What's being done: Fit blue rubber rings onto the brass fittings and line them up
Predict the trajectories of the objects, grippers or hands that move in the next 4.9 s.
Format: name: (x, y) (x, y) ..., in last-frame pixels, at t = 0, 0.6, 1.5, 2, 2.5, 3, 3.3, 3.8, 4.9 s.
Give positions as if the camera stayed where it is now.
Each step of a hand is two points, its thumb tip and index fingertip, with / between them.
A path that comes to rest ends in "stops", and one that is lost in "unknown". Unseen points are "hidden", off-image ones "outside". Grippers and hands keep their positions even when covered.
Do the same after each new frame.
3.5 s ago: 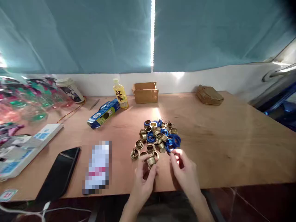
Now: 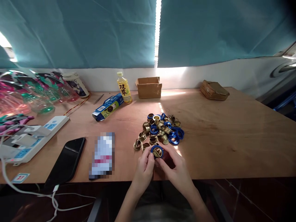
brass fitting: (157, 152) (159, 152) (161, 156) (161, 155) (162, 154) (162, 159) (162, 161) (161, 156) (160, 153)
blue rubber ring: (157, 151) (159, 151) (161, 155) (161, 154) (162, 153) (162, 158) (162, 160) (161, 152) (160, 153)
left hand: (152, 151)/(158, 145) (157, 154)/(160, 145) (158, 158)/(159, 143) (157, 158)/(157, 142) (157, 155)/(163, 150) (158, 157)/(161, 157) (158, 157)/(160, 158) (157, 157)/(159, 152) (160, 159)/(155, 145)
right hand: (159, 158)/(157, 145) (163, 157)/(159, 145) (165, 159)/(162, 146) (165, 158)/(163, 145) (168, 156)/(162, 146) (168, 156)/(162, 151) (168, 156)/(160, 157) (168, 155)/(161, 150) (166, 161)/(162, 154)

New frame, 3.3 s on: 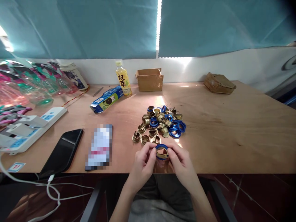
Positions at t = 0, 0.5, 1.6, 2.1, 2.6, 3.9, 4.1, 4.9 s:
brass fitting: (162, 153) (161, 148) (160, 145) (159, 149) (162, 149) stops
blue rubber ring: (162, 152) (161, 145) (160, 145) (159, 150) (161, 151) stops
left hand: (157, 149)/(160, 150) (156, 148)/(159, 144) (159, 151)/(155, 137) (164, 155)/(159, 143) (165, 156)/(162, 145) stops
right hand: (168, 148)/(159, 149) (168, 147)/(161, 142) (166, 153)/(162, 146) (181, 131)/(179, 127) (170, 102)/(171, 100) (169, 105)/(169, 102) (169, 105)/(170, 101) (167, 104)/(166, 101)

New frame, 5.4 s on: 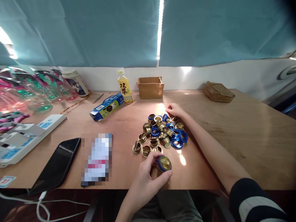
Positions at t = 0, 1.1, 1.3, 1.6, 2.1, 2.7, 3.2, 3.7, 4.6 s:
brass fitting: (165, 163) (163, 162) (163, 162) (163, 162) (159, 160) (159, 158) (150, 153) (151, 155) (161, 160)
blue rubber ring: (164, 164) (162, 163) (162, 163) (163, 163) (159, 161) (159, 160) (150, 155) (151, 157) (160, 160)
left hand: (169, 171)/(165, 159) (167, 170)/(163, 157) (167, 169)/(163, 157) (167, 169)/(164, 157) (163, 168)/(161, 154) (161, 166)/(159, 153) (150, 159)/(152, 149) (153, 163)/(151, 149) (166, 169)/(159, 152)
right hand: (167, 111)/(167, 111) (169, 131)/(172, 134) (170, 133)/(171, 136) (168, 138)/(170, 141) (166, 146)/(166, 147) (165, 145)/(165, 148) (164, 143)/(165, 147) (164, 138)/(164, 143) (166, 157)/(169, 158)

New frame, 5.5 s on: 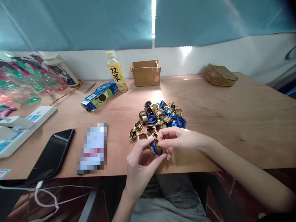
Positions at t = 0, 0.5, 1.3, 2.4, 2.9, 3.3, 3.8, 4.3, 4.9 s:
left hand: (162, 155)/(155, 140) (161, 155)/(154, 140) (160, 154)/(153, 140) (159, 154)/(156, 139) (154, 144)/(156, 138) (154, 146)/(154, 139) stops
right hand: (157, 145)/(161, 146) (155, 145)/(162, 148) (155, 148)/(163, 150) (153, 143)/(163, 145) (150, 139)/(160, 142) (150, 140)/(158, 144) (152, 140)/(160, 146) (153, 141)/(160, 145) (154, 131)/(160, 140)

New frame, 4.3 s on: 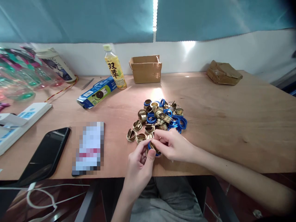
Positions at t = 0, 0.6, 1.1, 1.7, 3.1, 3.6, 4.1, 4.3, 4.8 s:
brass fitting: (154, 149) (154, 148) (147, 150) (144, 152) (125, 118) (122, 115) stops
blue rubber ring: (154, 149) (154, 149) (147, 151) (147, 149) (127, 119) (125, 118) stops
brass fitting: (131, 136) (131, 136) (131, 136) (131, 136) (131, 136) (127, 135) (122, 134) (133, 130) (155, 142)
left hand: (155, 149)/(156, 142) (152, 150)/(154, 140) (140, 155)/(145, 140) (154, 153)/(145, 143) (130, 119)/(126, 115) (134, 124)/(134, 119) (131, 132)/(126, 130) (136, 133)/(129, 123) (160, 145)/(156, 138)
right hand: (152, 142)/(160, 147) (154, 132)/(160, 142) (153, 145)/(157, 153) (165, 123)/(165, 130) (165, 124)/(166, 131) (169, 117)/(170, 125) (168, 116)/(170, 125) (166, 122)/(170, 131) (162, 138)/(168, 144)

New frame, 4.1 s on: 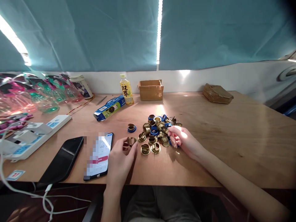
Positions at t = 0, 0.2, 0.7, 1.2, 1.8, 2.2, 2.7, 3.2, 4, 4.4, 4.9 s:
brass fitting: (130, 143) (139, 139) (157, 150) (160, 150) (160, 151) (159, 151) (158, 150) (156, 152) (157, 151) (153, 149) (157, 155)
left hand: (137, 142)/(133, 140) (142, 141)/(137, 133) (162, 153)/(158, 146) (164, 156)/(160, 144) (164, 157)/(159, 147) (162, 158)/(158, 148) (162, 158)/(157, 147) (160, 158)/(157, 148) (161, 157)/(156, 144) (153, 152)/(153, 142) (165, 161)/(158, 149)
right hand: (168, 128)/(170, 136) (166, 133)/(170, 141) (163, 145)/(168, 151) (163, 143)/(168, 149) (161, 145)/(168, 150) (162, 145)/(167, 150) (161, 147)/(165, 149) (158, 153)/(165, 154) (158, 152)/(165, 153) (157, 149)/(160, 148) (159, 151)/(163, 146)

